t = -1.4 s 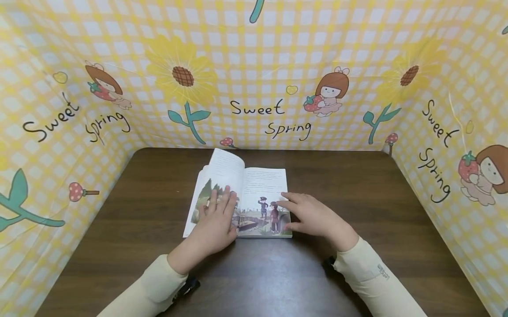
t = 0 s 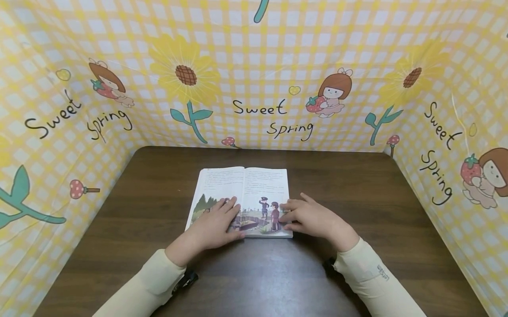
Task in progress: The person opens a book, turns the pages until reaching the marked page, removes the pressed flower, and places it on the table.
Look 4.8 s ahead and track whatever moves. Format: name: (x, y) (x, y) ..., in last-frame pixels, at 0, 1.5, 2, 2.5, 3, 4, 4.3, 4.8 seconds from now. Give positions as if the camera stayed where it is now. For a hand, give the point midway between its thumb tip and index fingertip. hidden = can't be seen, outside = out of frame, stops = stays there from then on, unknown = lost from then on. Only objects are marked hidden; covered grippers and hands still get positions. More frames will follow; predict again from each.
right hand: (274, 225) (271, 205) (279, 191) (279, 192) (274, 203) (270, 221) stops

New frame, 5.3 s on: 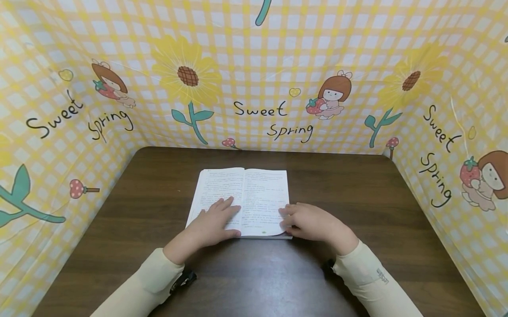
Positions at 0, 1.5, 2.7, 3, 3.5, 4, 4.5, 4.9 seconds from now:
right hand: (277, 228) (270, 208) (275, 196) (275, 197) (273, 200) (273, 203) (269, 215) (269, 227)

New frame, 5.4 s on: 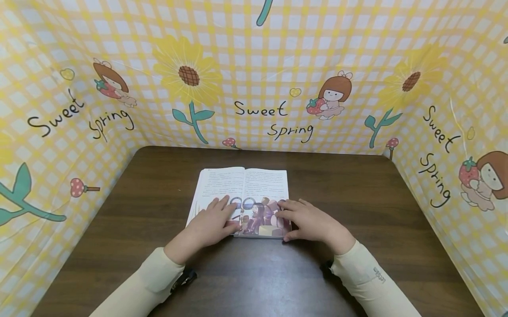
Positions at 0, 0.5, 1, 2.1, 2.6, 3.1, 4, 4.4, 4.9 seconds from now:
left hand: (231, 213) (230, 213) (233, 212) (232, 198) (232, 202) (235, 210) (232, 214) unknown
right hand: (271, 226) (276, 227) (277, 214) (276, 194) (275, 195) (273, 205) (271, 222) (272, 224) (278, 226)

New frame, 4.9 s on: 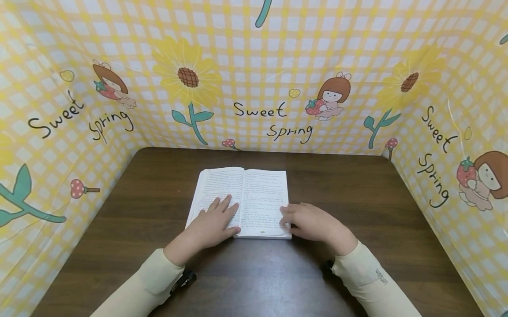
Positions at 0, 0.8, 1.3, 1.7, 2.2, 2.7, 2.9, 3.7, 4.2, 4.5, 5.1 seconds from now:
right hand: (277, 226) (274, 208) (270, 205) (273, 198) (272, 201) (270, 213) (269, 219) (276, 226) (278, 216) (274, 211) (270, 205)

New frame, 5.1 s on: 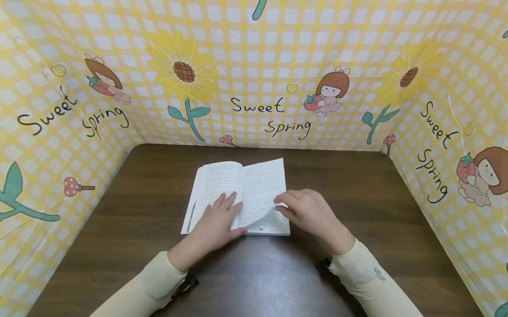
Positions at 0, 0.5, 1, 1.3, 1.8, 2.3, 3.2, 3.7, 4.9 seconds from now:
left hand: (236, 214) (227, 196) (227, 204) (230, 211) (230, 212) (230, 212) (230, 212) (233, 213) (237, 202)
right hand: (268, 203) (271, 193) (271, 195) (271, 199) (269, 217) (273, 221) (273, 224) (275, 210) (273, 191)

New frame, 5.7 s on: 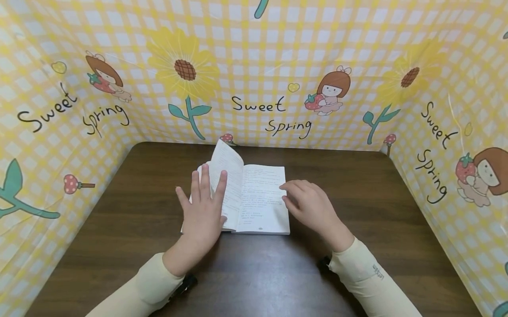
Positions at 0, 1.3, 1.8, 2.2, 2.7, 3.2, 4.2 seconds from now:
left hand: (218, 196) (224, 212) (225, 211) (225, 211) (234, 214) (236, 217) (230, 197)
right hand: (274, 192) (268, 221) (271, 222) (275, 219) (272, 210) (268, 207) (272, 193)

